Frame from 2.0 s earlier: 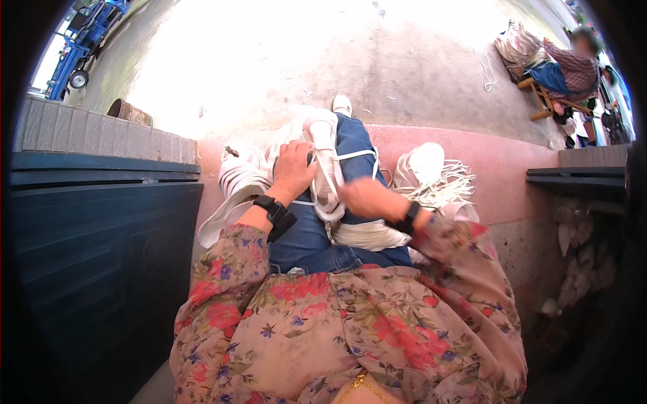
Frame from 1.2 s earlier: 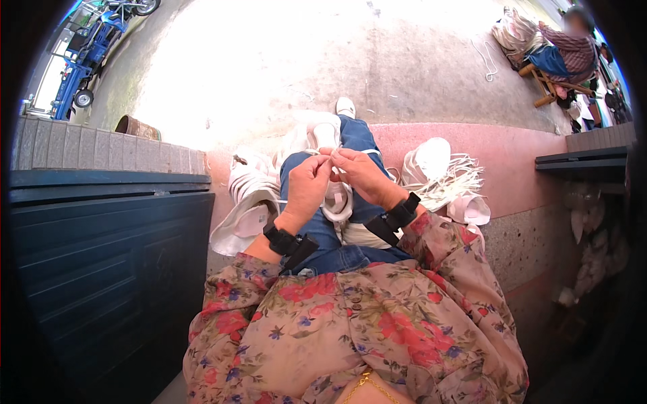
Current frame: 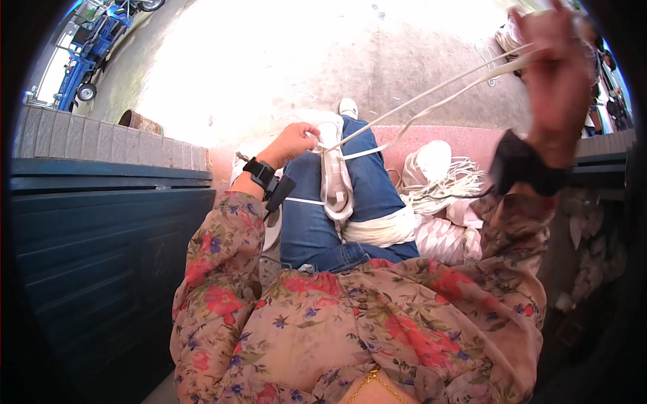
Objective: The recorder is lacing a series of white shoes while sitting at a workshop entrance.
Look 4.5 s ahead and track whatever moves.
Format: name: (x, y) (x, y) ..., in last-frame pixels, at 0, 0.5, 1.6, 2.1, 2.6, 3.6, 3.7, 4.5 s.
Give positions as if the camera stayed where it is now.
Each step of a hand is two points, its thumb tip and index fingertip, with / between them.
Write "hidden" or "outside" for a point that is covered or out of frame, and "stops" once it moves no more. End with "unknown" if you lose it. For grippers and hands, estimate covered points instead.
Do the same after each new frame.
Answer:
white shoelace: (414, 101) (354, 150) hidden (397, 87) (344, 144) (320, 156) (319, 157) (327, 152)
left hand: (311, 146)/(316, 140) (325, 148)/(323, 141) (324, 140)/(306, 129) (329, 172)/(321, 167) (96, 136)/(94, 148) (307, 171)/(308, 173) (306, 170)/(307, 171) (315, 162)/(313, 162)
right hand: (570, 33)/outside (383, 117)/(360, 108) unknown

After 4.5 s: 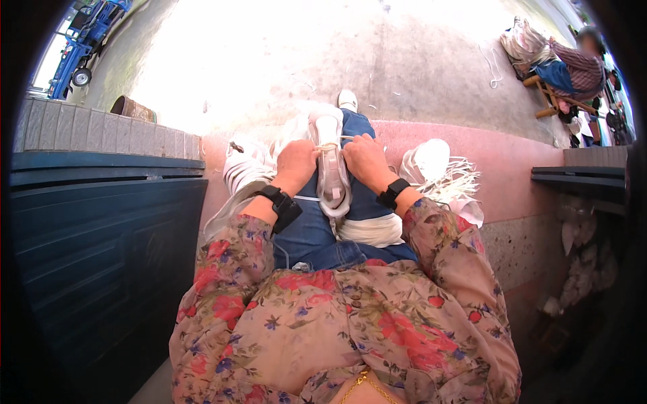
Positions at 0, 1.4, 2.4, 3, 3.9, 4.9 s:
white shoelace: (330, 146) (337, 138) (351, 150) (343, 148) (410, 111) (329, 157)
white shoe upper: (332, 167) (331, 170) (331, 167) (332, 151) (331, 169) (331, 169)
left hand: (317, 156)/(314, 156) (329, 138)/(325, 134) (313, 144)/(313, 135) (318, 142)/(316, 126) (328, 143)/(333, 147) (312, 166)/(311, 172)
right hand: (342, 155)/(350, 156) (338, 165)/(338, 165) (412, 111)/(407, 120) (332, 161)/(331, 160) unknown

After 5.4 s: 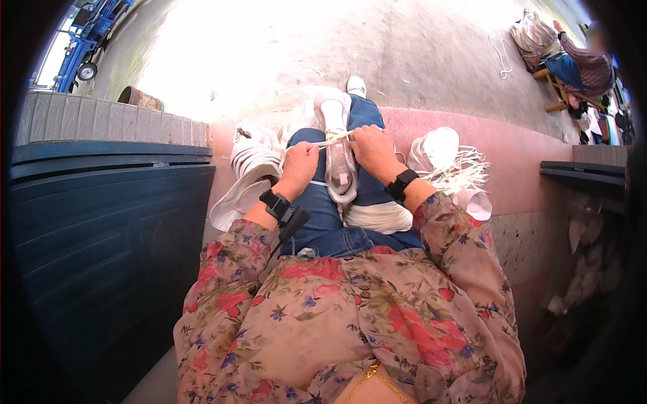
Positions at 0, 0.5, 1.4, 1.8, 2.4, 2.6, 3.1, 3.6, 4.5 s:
white shoelace: (335, 139) (337, 138) (347, 135) (362, 126) (424, 125) (401, 128) (342, 140) (339, 138) (422, 135)
left hand: (316, 148)/(315, 153) (323, 144)/(320, 145) (335, 124)/(334, 121) (350, 128)/(351, 111) (355, 127)/(352, 112) (322, 123)/(319, 110) (320, 140)/(317, 124) (312, 133)/(309, 123) (338, 146)/(337, 146)

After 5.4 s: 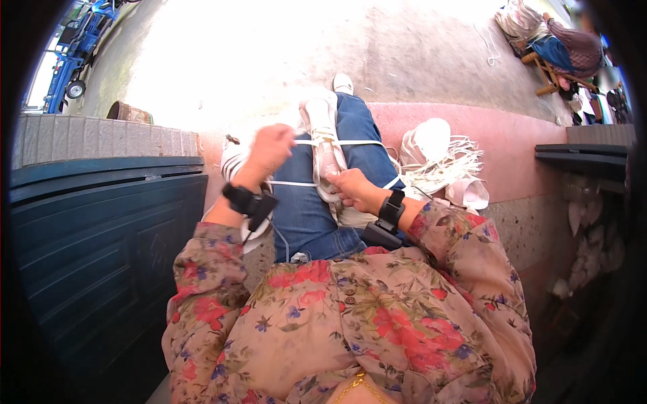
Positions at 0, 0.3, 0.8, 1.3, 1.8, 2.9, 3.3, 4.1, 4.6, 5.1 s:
left hand: (286, 134)/(288, 137) (324, 153)/(320, 154) (315, 150)/(309, 151) (321, 151)/(319, 155) (320, 153)/(317, 152) (332, 145)/(329, 131) (328, 153)/(324, 143) (329, 132)/(317, 132) (334, 128)/(322, 126) (330, 121)/(326, 115)
right hand: (327, 176)/(330, 184) (337, 180)/(339, 184) (333, 181)/(332, 188) (332, 183)/(334, 189) (333, 181)/(335, 185) (350, 146)/(351, 148) (333, 150)/(338, 156) (342, 150)/(340, 149) (334, 147)/(333, 146) (324, 147)/(324, 143)

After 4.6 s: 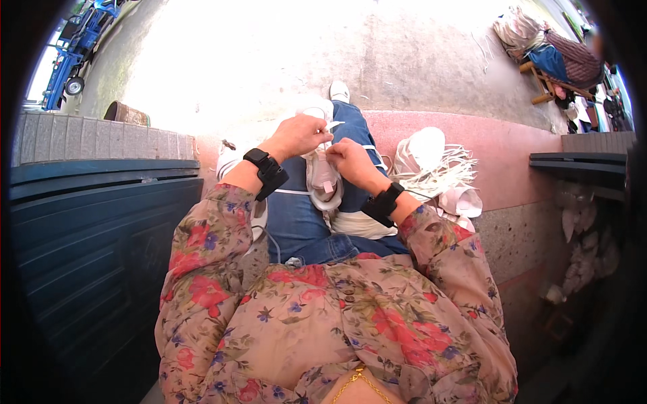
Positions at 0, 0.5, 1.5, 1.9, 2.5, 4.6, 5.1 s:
white shoelace: (326, 141) (326, 140) (310, 145) (309, 138) (310, 157) (318, 153) (321, 148)
white shoe upper: (322, 166) (318, 168) (288, 151) (290, 147) (287, 164) (320, 160) (320, 157)
left hand: (330, 138)/(319, 136) (327, 131)/(323, 124) (340, 160)/(333, 140) (333, 150)/(327, 135) (168, 163)/(172, 161) (297, 164)/(297, 165) (307, 164)/(305, 163)
right hand: (330, 156)/(329, 155) (320, 156)/(320, 152) (348, 151)/(343, 147) (349, 146)/(344, 145) (462, 127)/(457, 126) (339, 161)/(342, 162) (335, 164)/(344, 165)

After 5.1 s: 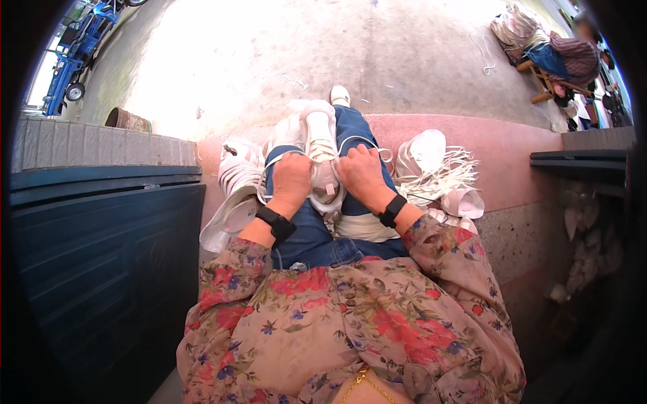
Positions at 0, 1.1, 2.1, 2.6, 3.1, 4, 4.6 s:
white shoelace: (323, 153) (344, 142) (345, 157) (324, 155) (313, 164) (324, 160) (326, 159)
left hand: (311, 169)/(308, 168) (335, 146)/(335, 132) (297, 149)/(301, 129) (302, 156)/(300, 137) (298, 153)/(296, 142) (193, 111)/(206, 110) (303, 179)/(306, 177)
right hand: (338, 168)/(347, 169) (340, 172)/(339, 169) (484, 67)/(462, 69) (319, 171)/(315, 171) (325, 176)/(332, 183) (439, 85)/(438, 99) (348, 170)/(350, 172)

